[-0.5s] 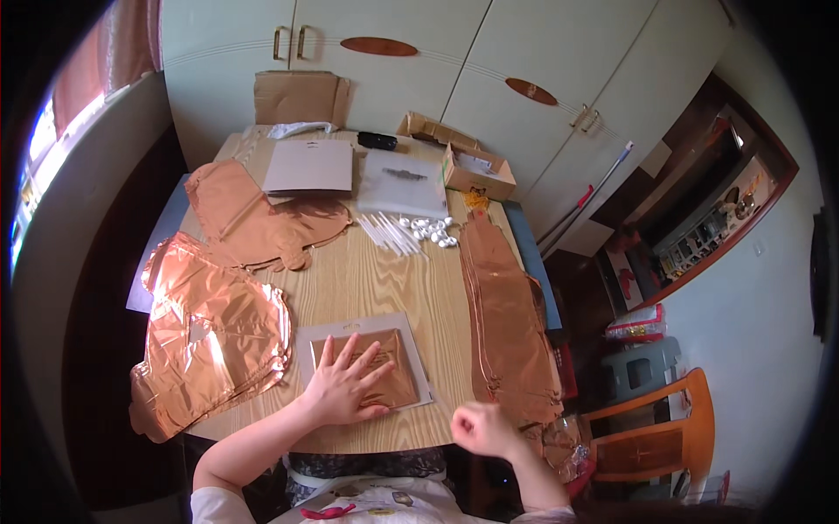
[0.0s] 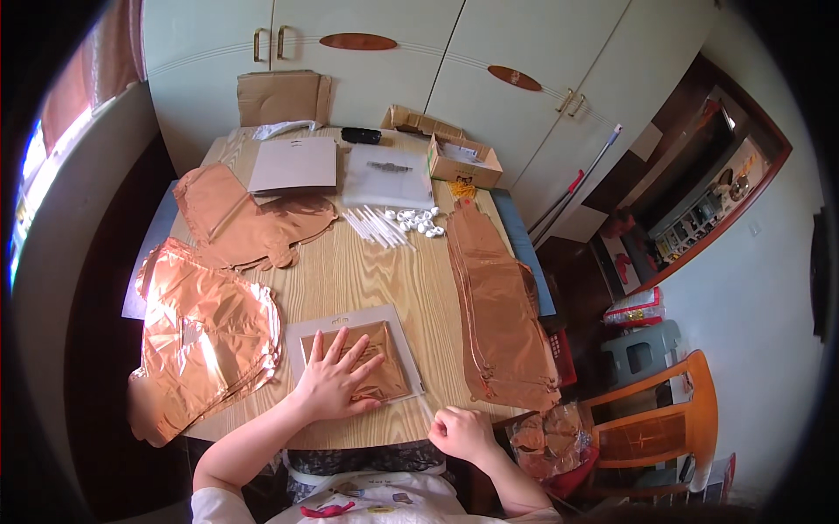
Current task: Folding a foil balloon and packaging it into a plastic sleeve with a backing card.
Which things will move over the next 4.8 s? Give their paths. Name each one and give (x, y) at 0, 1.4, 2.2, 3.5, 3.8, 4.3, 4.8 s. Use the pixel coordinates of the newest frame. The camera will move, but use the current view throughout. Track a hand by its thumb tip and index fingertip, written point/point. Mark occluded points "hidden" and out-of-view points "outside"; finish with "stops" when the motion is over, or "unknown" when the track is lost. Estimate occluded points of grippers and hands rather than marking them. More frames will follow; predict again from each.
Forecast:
clear plastic sleeve with folded copper foil balloon and backing card: (354, 362) (353, 355) (354, 360) (359, 380) (358, 380) (359, 393) (359, 392)
left hand: (379, 404)/(380, 355) (378, 393)/(384, 352) (309, 418)/(315, 403) (321, 454)/(314, 428) (318, 451)/(320, 428) (312, 450)/(312, 442) (310, 439)/(306, 444)
right hand: (433, 424)/(442, 427) (405, 383)/(397, 364) (338, 441)/(332, 431) (484, 420)/(488, 405) (424, 442)/(424, 410) (426, 436)/(428, 425) (423, 421)/(429, 424)

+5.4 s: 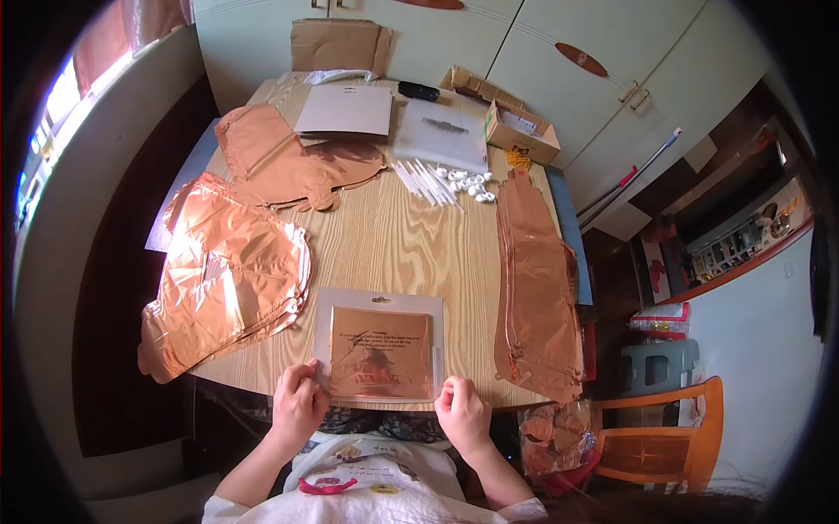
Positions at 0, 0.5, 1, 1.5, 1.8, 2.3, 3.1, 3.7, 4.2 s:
clear plastic sleeve with folded copper foil balloon and backing card: (379, 348) (378, 345) (374, 343) (377, 361) (377, 391) (386, 389) (413, 387) (534, 424) (595, 333)
left hand: (316, 388)/(314, 387) (394, 438)/(400, 409) (375, 424)/(366, 386) (335, 430)/(330, 401) (314, 421)/(307, 417) (316, 379)/(316, 364) (353, 370)/(362, 359) (482, 445)/(515, 439) (443, 440)/(470, 427)
right hand: (448, 390)/(449, 384) (433, 403)/(424, 387) (426, 405)/(414, 386) (436, 423)/(425, 406) (424, 438)/(427, 431) (445, 404)/(450, 377) (439, 409)/(441, 388) (541, 462)/(553, 424) (599, 349)/(602, 353)

